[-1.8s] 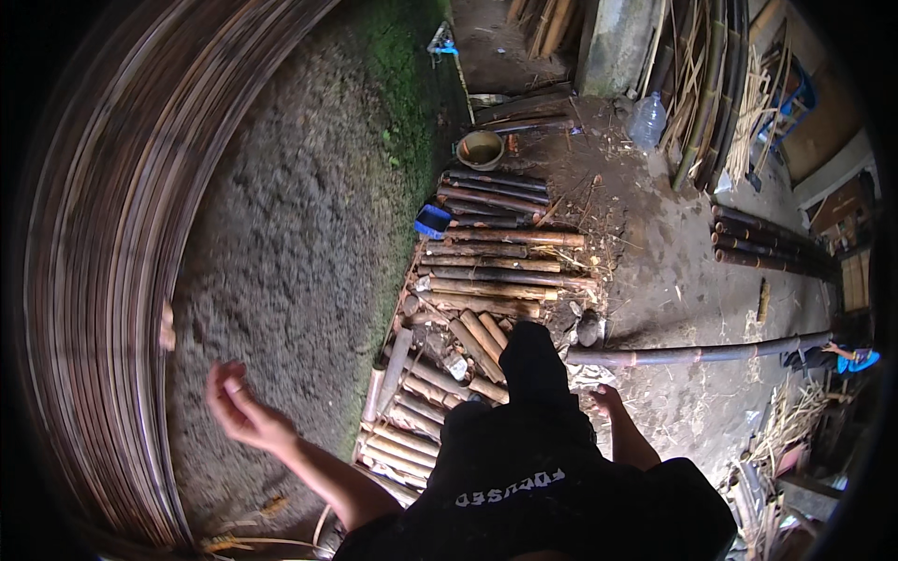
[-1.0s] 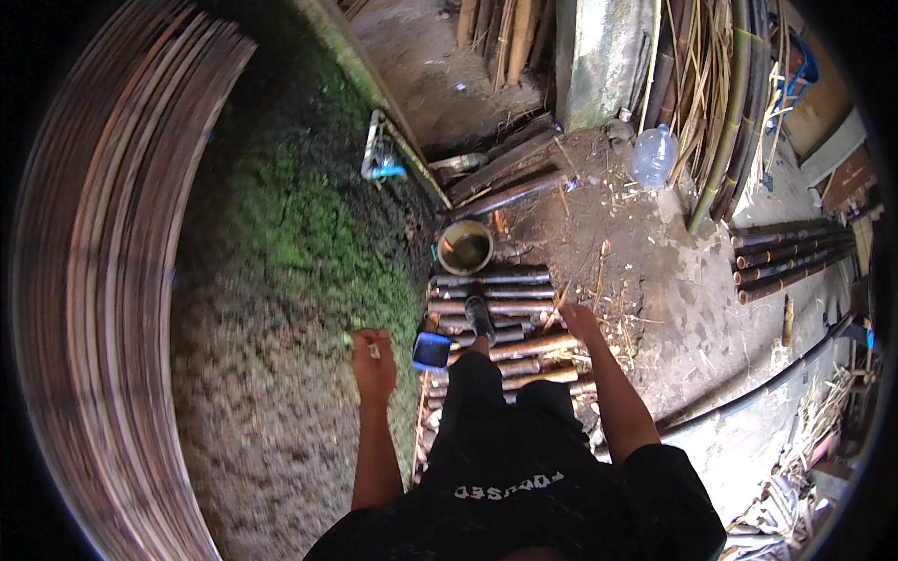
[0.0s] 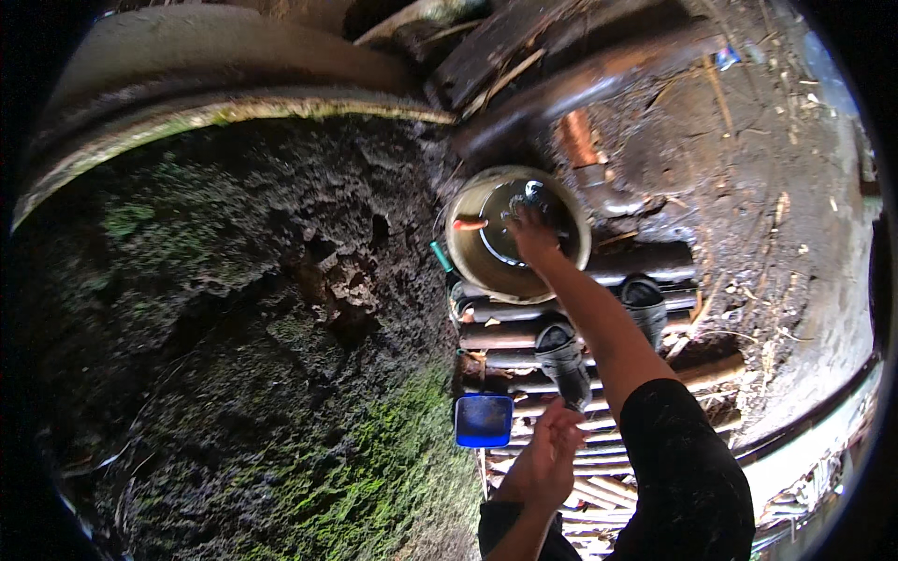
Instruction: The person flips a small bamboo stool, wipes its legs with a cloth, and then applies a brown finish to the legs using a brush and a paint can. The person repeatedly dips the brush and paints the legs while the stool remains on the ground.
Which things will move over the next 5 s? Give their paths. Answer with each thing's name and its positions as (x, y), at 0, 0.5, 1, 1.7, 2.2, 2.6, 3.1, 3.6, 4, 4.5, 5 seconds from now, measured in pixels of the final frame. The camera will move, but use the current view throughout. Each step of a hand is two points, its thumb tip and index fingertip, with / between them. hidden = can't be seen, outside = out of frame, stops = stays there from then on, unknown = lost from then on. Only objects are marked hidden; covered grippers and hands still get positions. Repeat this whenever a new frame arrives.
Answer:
small pale wet rag: hidden (520, 250) (516, 279) (516, 250) (515, 261) (519, 276) (624, 317) (703, 495) outside outside outside
left hand: (575, 428)/(569, 403) (582, 415)/(588, 397) (595, 407)/(601, 391) (603, 401)/(614, 388) (606, 396)/(618, 385) (573, 390)/(571, 379) (522, 407)/(521, 397) (429, 421)/(425, 433) (362, 434)/(362, 446) (555, 442)/(540, 431) (705, 536)/(693, 519)
right hand: (524, 229)/(519, 211) (524, 244)/(527, 247) (522, 281)/(516, 266) (537, 276)/(533, 266) (537, 280)/(531, 268) (531, 276)/(519, 261) (630, 279)/(603, 268) (702, 501)/(711, 485) (578, 550)/(576, 547) outside outside

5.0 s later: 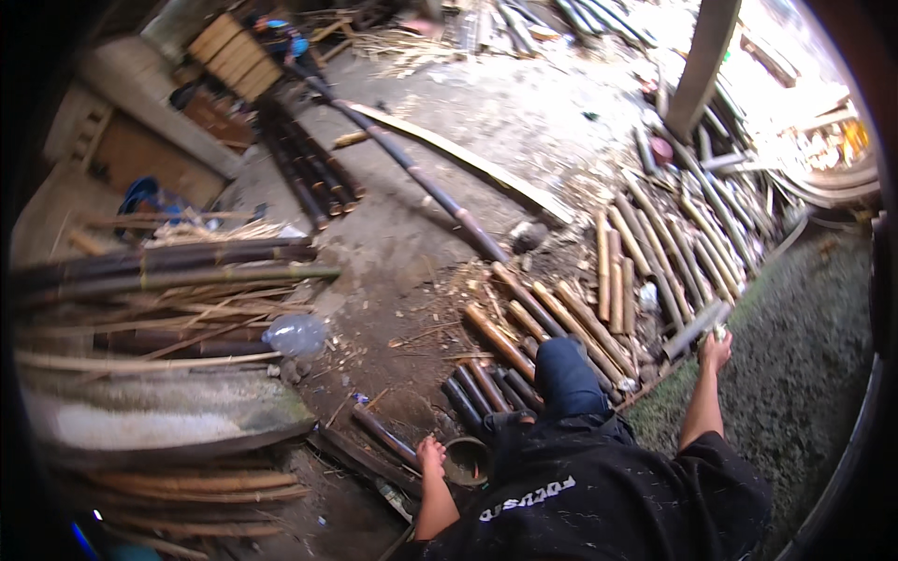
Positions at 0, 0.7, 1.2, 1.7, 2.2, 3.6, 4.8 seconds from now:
small pale wet rag: (718, 332) (757, 283) (739, 266) (695, 142) (684, 64) (692, 36) outside
left hand: (429, 436)/(433, 438) (505, 273)/(501, 278) (556, 164)/(548, 170) (524, 17)/(515, 17) (536, 75)/(536, 80) outside outside
right hand: (706, 334)/(718, 327) (769, 281)/(761, 276) (732, 249)/(731, 251) (683, 130)/(681, 135) (682, 59)/(682, 64) (693, 33)/(693, 37) outside

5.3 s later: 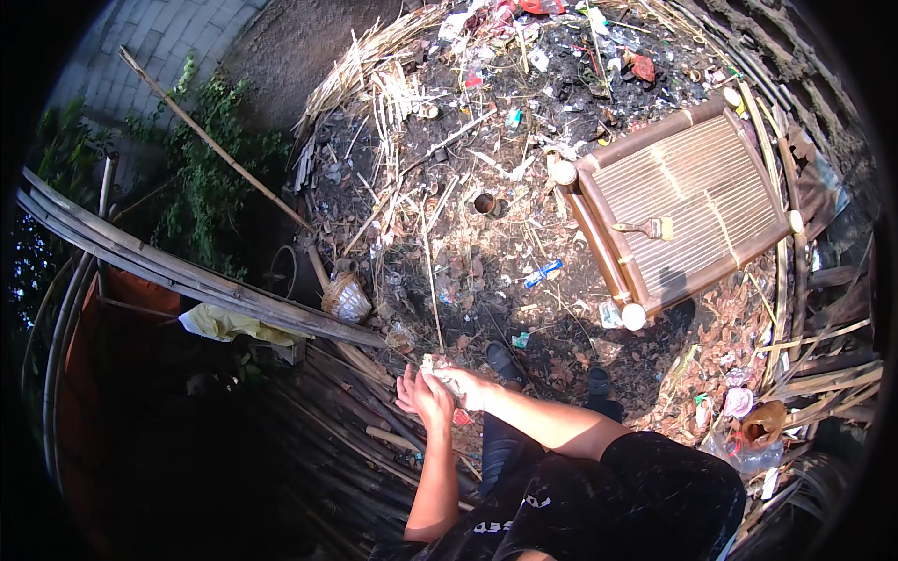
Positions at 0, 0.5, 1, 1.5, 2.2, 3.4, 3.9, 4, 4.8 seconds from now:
small pale wet rag: (441, 376) (374, 274) (421, 282) (505, 313) (521, 280) (578, 179) (575, 191) (563, 202) (571, 198)
left hand: (425, 377)/(417, 372) (383, 356)/(386, 358) (359, 310)/(363, 314) (408, 314)/(407, 322) (468, 263)/(465, 251) (452, 250)/(456, 239) stops
right hand: (434, 371)/(424, 365) (358, 295)/(351, 291) (410, 292)/(414, 291) (495, 305)/(500, 307) (514, 271)/(531, 275) (573, 182)/(586, 180) (569, 193)/(583, 189) (560, 205)/(573, 201) (568, 200)/(581, 195)

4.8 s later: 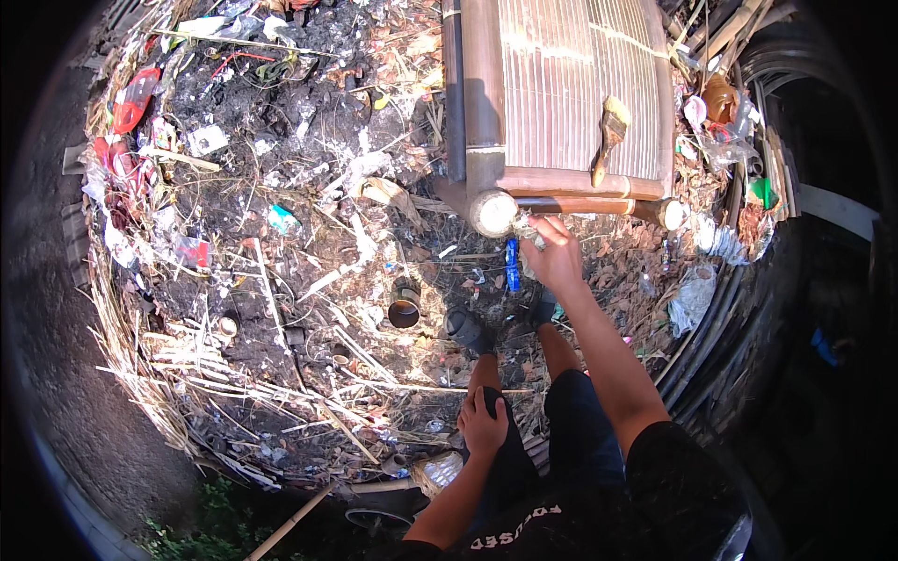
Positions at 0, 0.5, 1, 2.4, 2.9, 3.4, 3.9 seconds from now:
small pale wet rag: (526, 229) (500, 202) (467, 243) (500, 213) (544, 224) (517, 216) (485, 231)
right hand: (524, 233)/(532, 212) (505, 210)/(510, 188) (474, 254)/(472, 230) (505, 221)/(507, 200) (537, 227)/(544, 207) (517, 234)/(528, 213) (489, 244)/(491, 222)

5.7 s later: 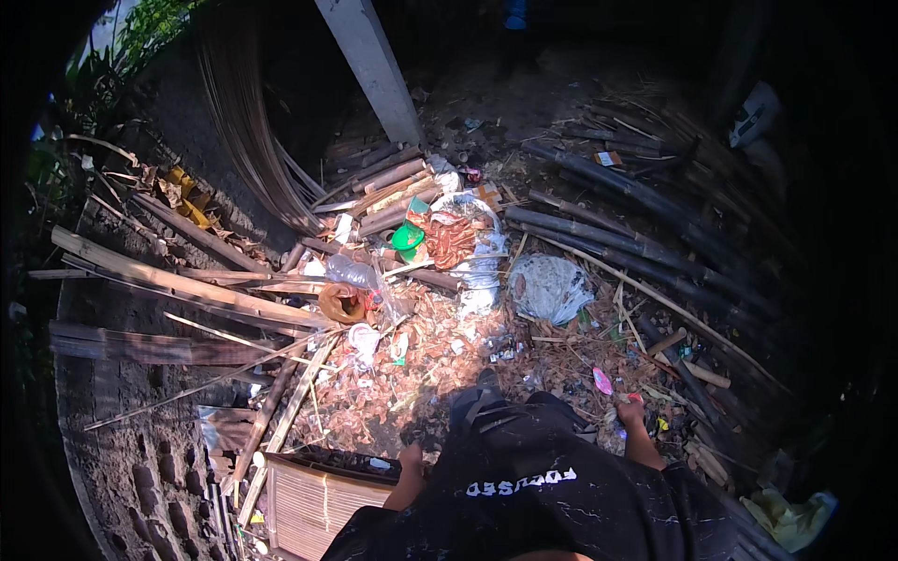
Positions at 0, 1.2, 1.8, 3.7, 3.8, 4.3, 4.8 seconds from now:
small pale wet rag: (627, 400) (622, 182) (561, 132) hidden hidden hidden hidden
left hand: (416, 430)/(414, 436) (444, 188)/(441, 204) (392, 43)/(377, 44) (366, 31)/(362, 26) (369, 37)/(362, 36) (403, 27)/(395, 25) (467, 20)/(463, 17)
right hand: (611, 398)/(625, 390) (629, 170)/(626, 175) (562, 126)/(559, 129) (508, 71)/(509, 74) (514, 64)/(514, 64) (546, 134)/(546, 140) (544, 115)/(542, 119)

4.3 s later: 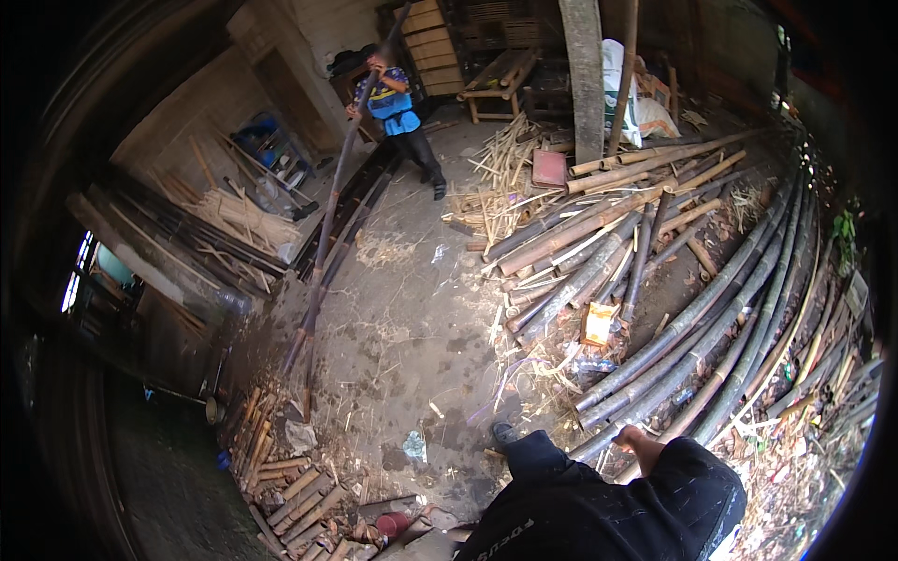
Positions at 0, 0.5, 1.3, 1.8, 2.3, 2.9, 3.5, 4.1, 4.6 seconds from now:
left hand: outside (300, 411)/(286, 410) (384, 405)/(385, 407) (377, 484)/(382, 485) (388, 545)/(395, 542) (514, 488)/(523, 479) (578, 377)/(573, 373) (580, 362)/(571, 362) (640, 411)/(631, 402)
right hand: (614, 436)/(619, 440) (568, 408)/(571, 414) (601, 402)/(604, 409) (535, 388)/(544, 384) (412, 385)/(418, 379) (338, 379)/(339, 380) (421, 503)/(420, 501) outside outside

